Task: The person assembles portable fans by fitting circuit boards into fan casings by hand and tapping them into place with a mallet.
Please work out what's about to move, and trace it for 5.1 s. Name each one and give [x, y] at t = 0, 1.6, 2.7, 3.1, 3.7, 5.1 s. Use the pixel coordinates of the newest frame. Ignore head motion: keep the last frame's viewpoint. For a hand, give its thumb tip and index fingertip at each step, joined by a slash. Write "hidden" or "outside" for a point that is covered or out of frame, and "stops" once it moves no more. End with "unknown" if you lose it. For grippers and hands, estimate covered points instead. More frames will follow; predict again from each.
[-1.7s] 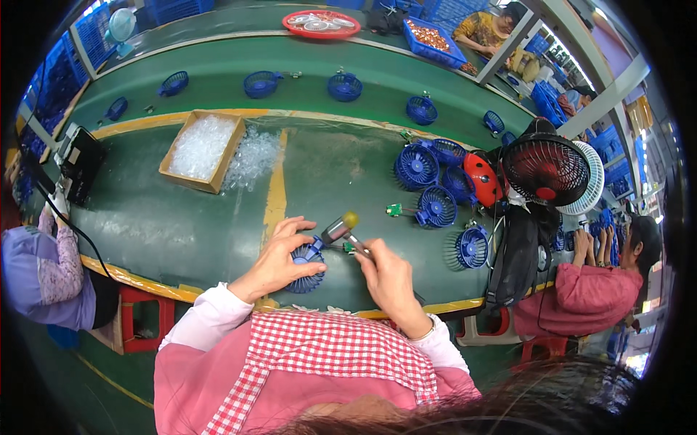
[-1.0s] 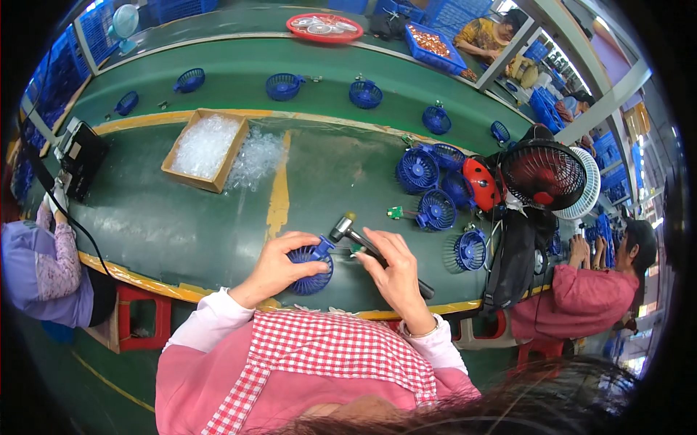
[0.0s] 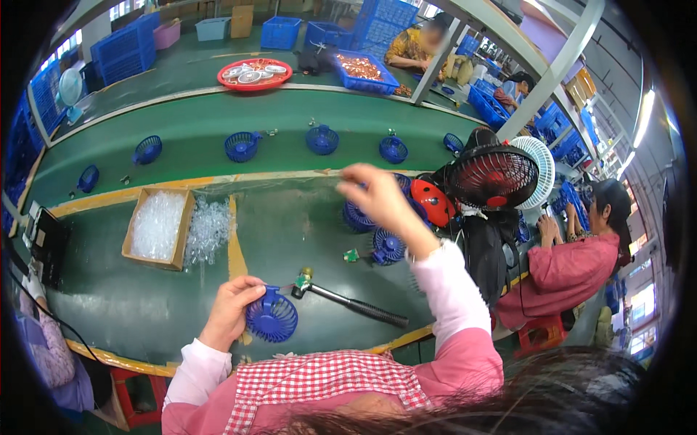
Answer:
blue fan casing with circuit board: [271, 316] [291, 331] [290, 333] [295, 343] [289, 338] [288, 333]
blue fan casing with circuit board: [321, 139] [168, 280] [172, 286] stops
blue fan casing with circuit board: [393, 149] [166, 325] [164, 331] stops
left hand: [259, 291]/[261, 284] [284, 293]/[292, 274] [290, 345]/[289, 337] [279, 319]/[281, 317] [226, 268]/[220, 262] [277, 302]/[282, 297]
right hand: [341, 190]/[342, 175] [190, 307]/[178, 308] [301, 342]/[298, 332] [304, 325]/[308, 320] [283, 313]/[284, 307] [295, 312]/[293, 309]

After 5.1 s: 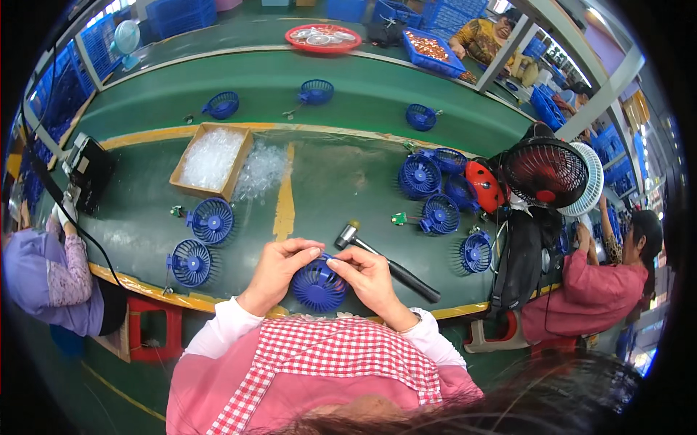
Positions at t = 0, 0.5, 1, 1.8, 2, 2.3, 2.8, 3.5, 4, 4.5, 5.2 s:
blue fan casing with circuit board: [319, 284] [317, 286] [317, 286] [315, 291] [317, 292] [325, 297] [415, 112] [435, 108] stops
blue fan casing with circuit board: [316, 92] [316, 92] [316, 92] [316, 92] [316, 92] [316, 92] [316, 92] [328, 89] [296, 227] [302, 233] [310, 228]
left hand: [314, 251]/[320, 248] [315, 258]/[322, 253] [311, 255]/[312, 248] [315, 262]/[317, 256] [317, 266]/[319, 258] [317, 267]/[319, 260] [301, 233]/[306, 231] [286, 220]/[293, 216] [315, 261]/[300, 230] [303, 259]/[297, 251] [305, 263]/[310, 268]
right hand: [330, 263]/[329, 262] [329, 264]/[329, 263] [331, 264]/[331, 263] [328, 265]/[328, 268] [330, 266]/[329, 268] [327, 266]/[325, 269] [416, 118]/[424, 115] [358, 136]/[359, 129] [322, 251]/[321, 239] [318, 236]/[314, 235] [319, 236]/[316, 236]

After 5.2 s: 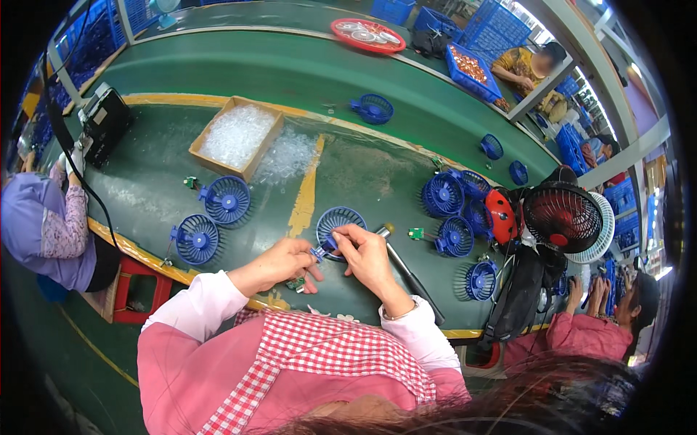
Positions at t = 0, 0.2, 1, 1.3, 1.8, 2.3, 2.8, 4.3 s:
black-handled mallet: [405, 271] [405, 271] [405, 271] [405, 271] [405, 271] [377, 262] [393, 268] [407, 256]
blue fan casing with circuit board: [341, 232] [335, 230] [322, 232] [324, 274] [318, 285] [321, 273] [316, 274] [319, 298]
left hand: [314, 259]/[318, 265] [314, 260]/[324, 260] [324, 251]/[336, 257] [319, 258]/[318, 277] [333, 286]/[323, 260] [336, 274]/[325, 248] [338, 275]/[325, 250] [325, 261]/[328, 258]
right hand: [334, 235]/[330, 234] [331, 248]/[330, 248] [333, 263]/[341, 250] [328, 285]/[329, 277] [349, 261]/[352, 260] [370, 268]/[378, 263] [382, 265]/[383, 250] [349, 280]/[355, 277]

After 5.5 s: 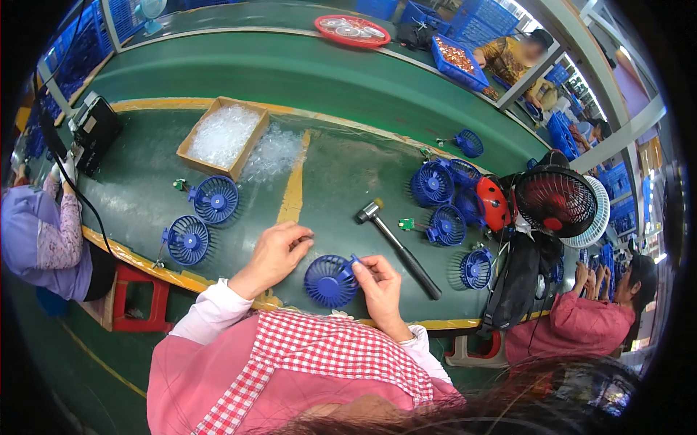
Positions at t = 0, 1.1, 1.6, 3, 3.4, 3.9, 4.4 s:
blue fan casing with circuit board: [331, 281] [332, 281] [333, 281] [408, 102] stops
blue fan casing with circuit board: [432, 184] [432, 184] [432, 184] [432, 184] [431, 188] [301, 256] [342, 229]
left hand: [313, 248]/[312, 240] [270, 191]/[268, 190] [298, 226]/[302, 224] [300, 220]/[308, 218] [305, 228]/[312, 228] [307, 273]/[299, 228] [312, 252]/[309, 232]
right hand: [353, 266]/[352, 264] [355, 262]/[355, 262] [351, 258]/[349, 259] [403, 120]/[412, 110] [419, 192]/[427, 195] [324, 278]/[324, 268] [324, 248]/[325, 236]

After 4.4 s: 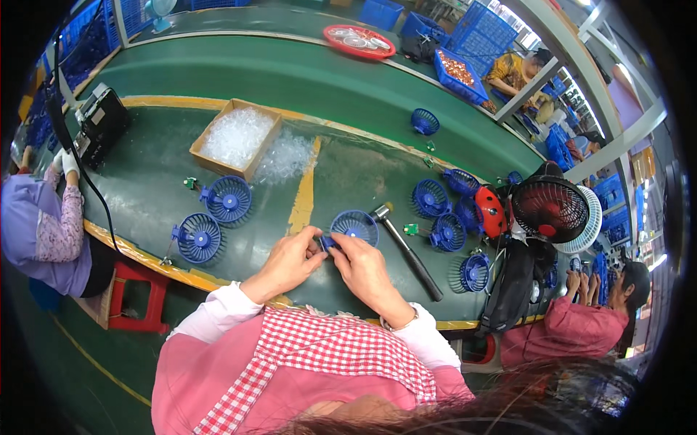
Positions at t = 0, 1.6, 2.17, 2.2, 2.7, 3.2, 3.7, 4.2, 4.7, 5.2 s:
black-handled mallet: [406, 250] [406, 250] [406, 250] [406, 250] [406, 250] [406, 250] [406, 250] [385, 252] [376, 275] [397, 254]
blue fan casing with circuit board: [354, 232] [346, 239] [328, 207] [327, 205] [338, 214] [335, 243] [320, 272] [320, 267] [320, 272] [321, 280]
left hand: [321, 254]/[319, 235] [317, 267]/[326, 270] [313, 238]/[321, 247] [311, 235]/[320, 244] [323, 242]/[335, 250] [325, 258]/[319, 275] [334, 277]/[325, 248] [333, 272]/[325, 244] [337, 273]/[328, 248] [328, 254]/[329, 250]
right hand: [334, 251]/[334, 239] [331, 269]/[331, 263] [349, 252]/[347, 242] [350, 251]/[349, 242] [324, 260]/[333, 250] [330, 280]/[334, 272] [346, 250]/[349, 254] [377, 255]/[385, 250] [368, 274]/[362, 256] [350, 269]/[357, 262]

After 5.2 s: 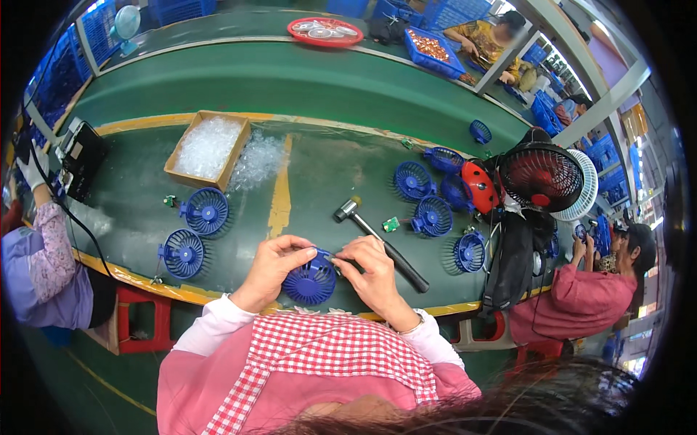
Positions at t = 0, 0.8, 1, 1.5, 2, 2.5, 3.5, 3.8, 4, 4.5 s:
blue fan casing with circuit board: [309, 278] [309, 283] [311, 288] [313, 285] [312, 281] [315, 283] [350, 98] stops
blue fan casing with circuit board: [413, 181] [413, 181] [413, 181] [413, 181] [413, 181] [413, 181] [409, 181] [384, 176] [299, 245] [337, 229]
left hand: [310, 252]/[311, 247] [309, 252]/[314, 251] [307, 242]/[309, 242] [254, 189]/[251, 189] [310, 248]/[314, 243] [317, 258]/[322, 253] [305, 234]/[312, 244] [292, 227]/[299, 229] [285, 244]/[284, 220] [301, 259]/[304, 226]
right hand: [335, 264]/[340, 256] [329, 263]/[334, 256] [323, 266]/[325, 266] [324, 262]/[325, 262] [323, 263]/[326, 261] [326, 258]/[329, 257] [395, 158]/[403, 153] [377, 200]/[379, 193] [326, 269]/[320, 258] [358, 227]/[337, 211]

